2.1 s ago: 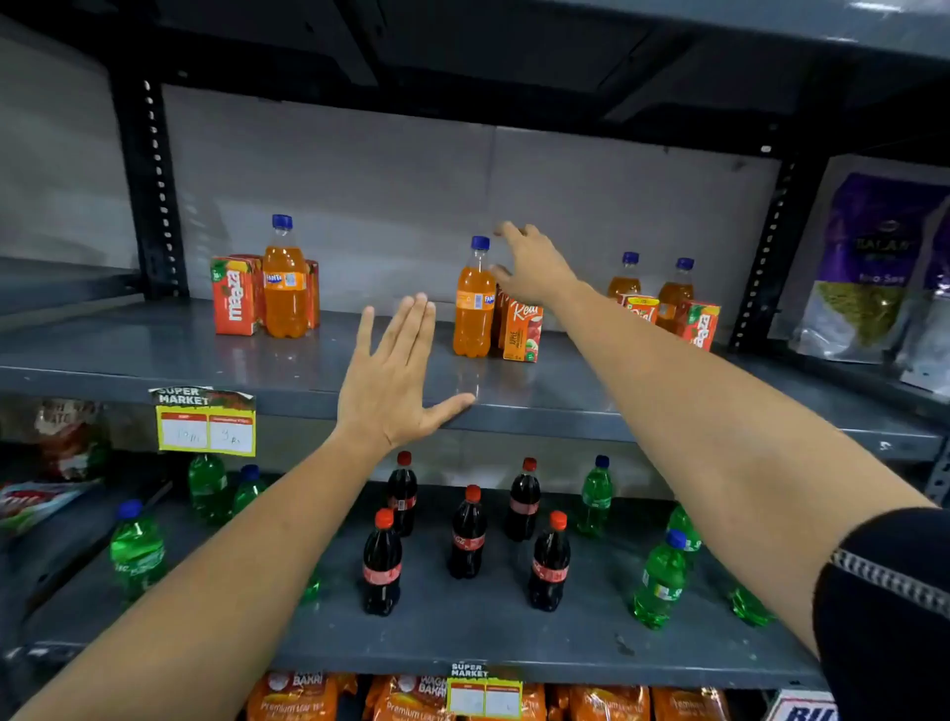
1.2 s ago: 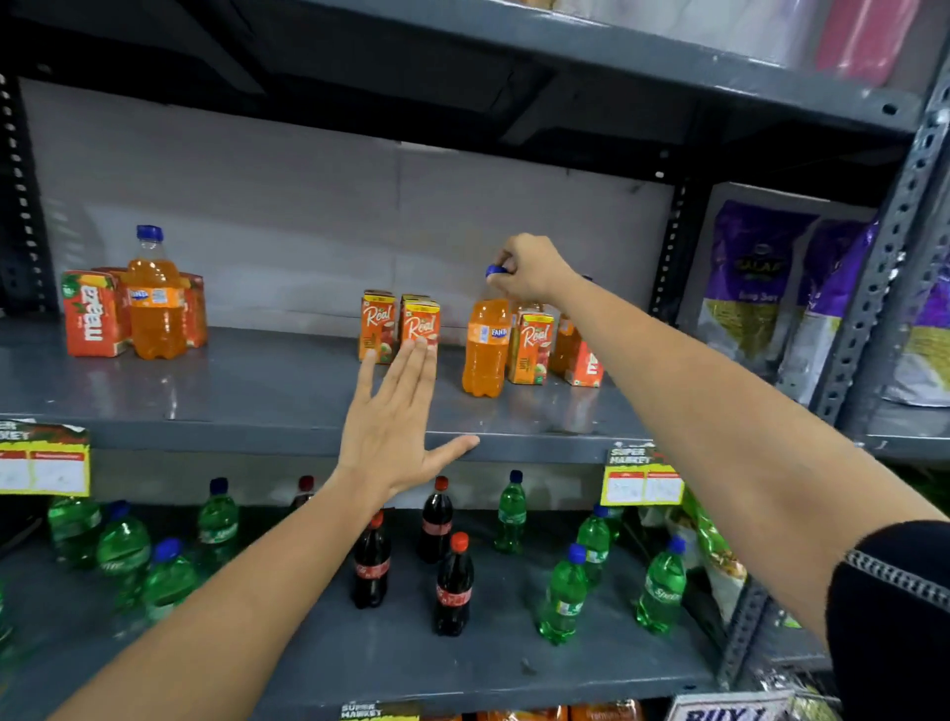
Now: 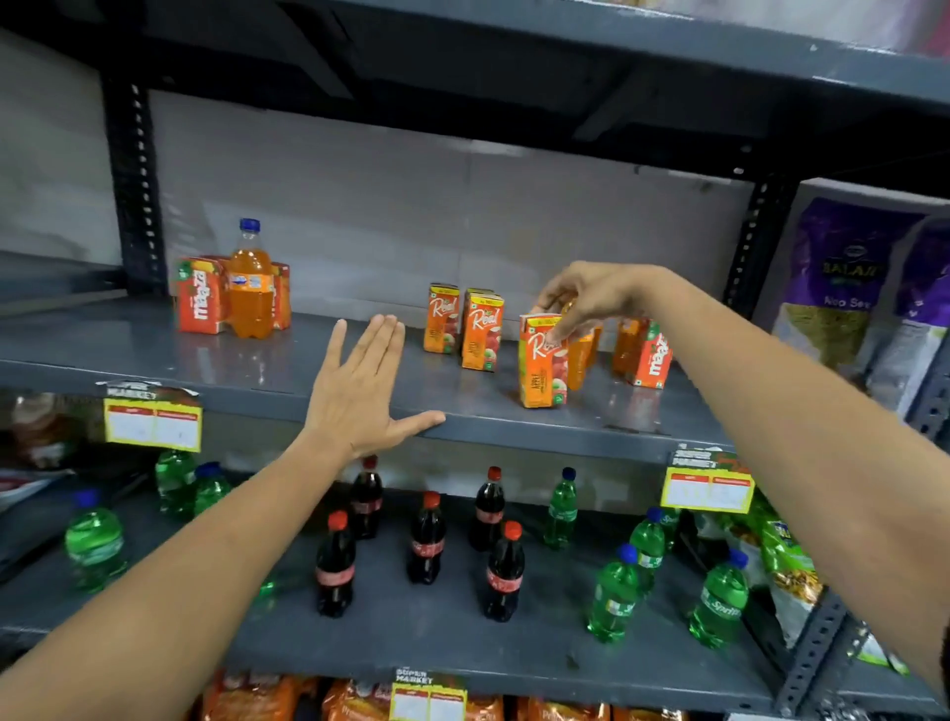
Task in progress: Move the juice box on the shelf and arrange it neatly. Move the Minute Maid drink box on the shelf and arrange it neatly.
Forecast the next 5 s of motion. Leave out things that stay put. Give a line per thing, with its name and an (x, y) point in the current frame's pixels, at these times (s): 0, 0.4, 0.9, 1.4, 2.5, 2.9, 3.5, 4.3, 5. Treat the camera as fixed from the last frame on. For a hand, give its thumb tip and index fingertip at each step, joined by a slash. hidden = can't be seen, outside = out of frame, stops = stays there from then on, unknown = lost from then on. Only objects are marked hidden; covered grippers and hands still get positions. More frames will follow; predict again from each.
orange Real juice box: (543, 361) (433, 328) stops
red Maaza drink box: (650, 355) (650, 355) (650, 355) (655, 355) (351, 329) (284, 305) stops
orange Fanta bottle: (249, 284) (249, 284) (249, 284) (249, 284) (249, 284) (249, 284) (240, 281) (578, 346) (634, 340)
left hand: (444, 407)/(394, 330) (432, 411)/(387, 333) (437, 407)/(391, 334) (609, 437)/(553, 370) (222, 397)/(174, 337) (184, 383)/(164, 328) (184, 383)/(169, 332) (420, 412)/(381, 358) (515, 416)/(463, 370)
right hand: (545, 342)/(531, 325) (436, 315)/(439, 292) (468, 327)/(472, 302) (660, 353)/(664, 341) (357, 302)/(364, 292) (283, 280)/(296, 267) (228, 231)/(228, 219) (578, 279)/(567, 273) (644, 290)/(636, 276)

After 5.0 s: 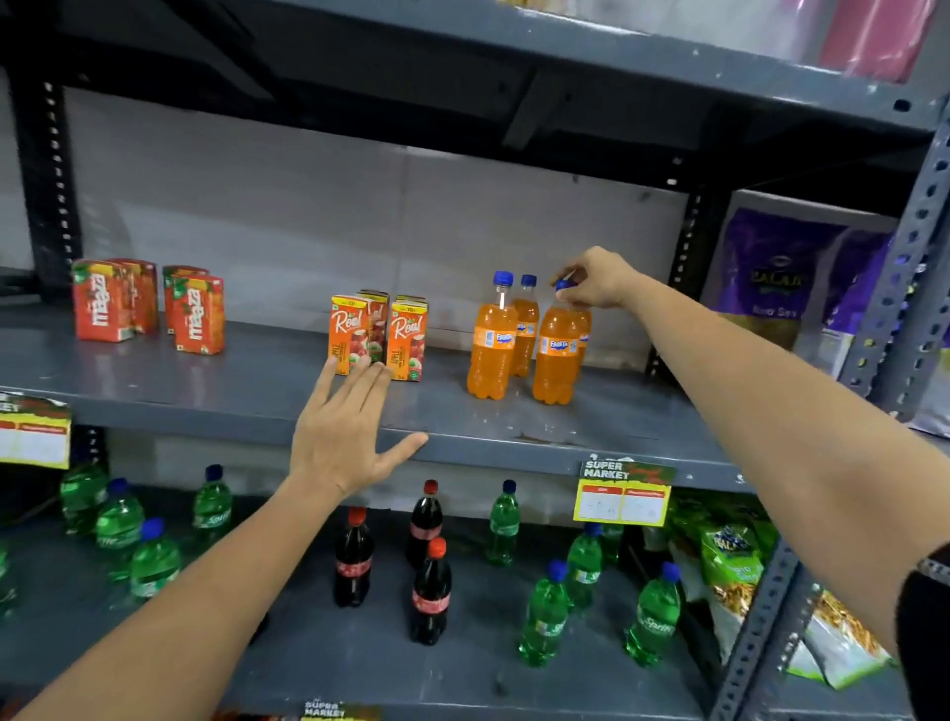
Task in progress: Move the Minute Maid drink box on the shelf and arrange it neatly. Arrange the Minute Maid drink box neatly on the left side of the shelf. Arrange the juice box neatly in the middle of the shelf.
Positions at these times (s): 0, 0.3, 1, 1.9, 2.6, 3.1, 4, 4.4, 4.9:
red Maaza drink box: (199, 314) (199, 314) (199, 314) (165, 308) stops
red Maaza drink box: (102, 300) (102, 300) (102, 300) (105, 301) (123, 302) (90, 295) (102, 297) stops
left hand: (419, 427)/(373, 379) (382, 429)/(338, 373) (90, 406)/(89, 339) (92, 316)/(78, 251) (103, 313)/(104, 257) (81, 307)/(66, 242) (354, 354)/(343, 291) (363, 355)/(351, 293) (367, 355)/(352, 293)
right hand: (563, 297)/(557, 283) (549, 258)/(553, 247) (184, 309)/(202, 271) (142, 323)/(167, 269) (148, 321)/(167, 267) (167, 307)/(176, 298) (393, 351)/(419, 303) (402, 354)/(423, 304) (404, 352)/(425, 302)

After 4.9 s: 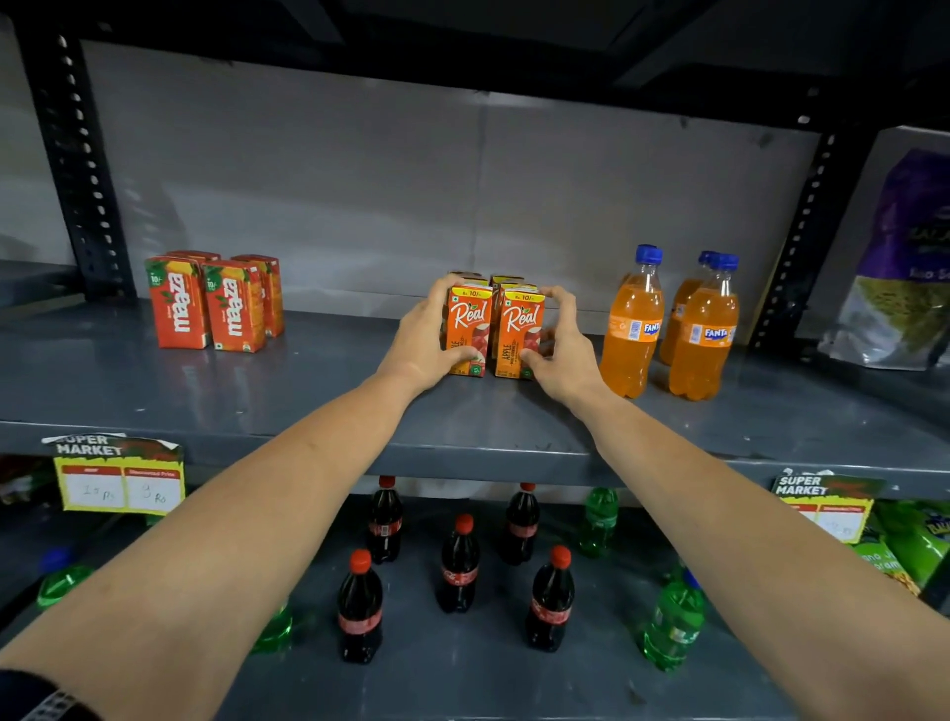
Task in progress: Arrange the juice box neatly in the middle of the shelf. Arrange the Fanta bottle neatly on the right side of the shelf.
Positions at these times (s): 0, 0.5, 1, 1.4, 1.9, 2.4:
orange Fanta bottle: (634, 327) (634, 327) (634, 327) (631, 329) (667, 326) (658, 323)
left hand: (484, 353)/(460, 281) (486, 350)/(445, 271) (583, 366)/(534, 325) (657, 363)/(613, 319) (691, 359)/(647, 317) (682, 357)/(637, 317)
right hand: (526, 348)/(546, 288) (519, 346)/(556, 292) (662, 401)/(697, 414) (705, 361)/(730, 321) (730, 355)/(739, 326) (732, 354)/(739, 325)

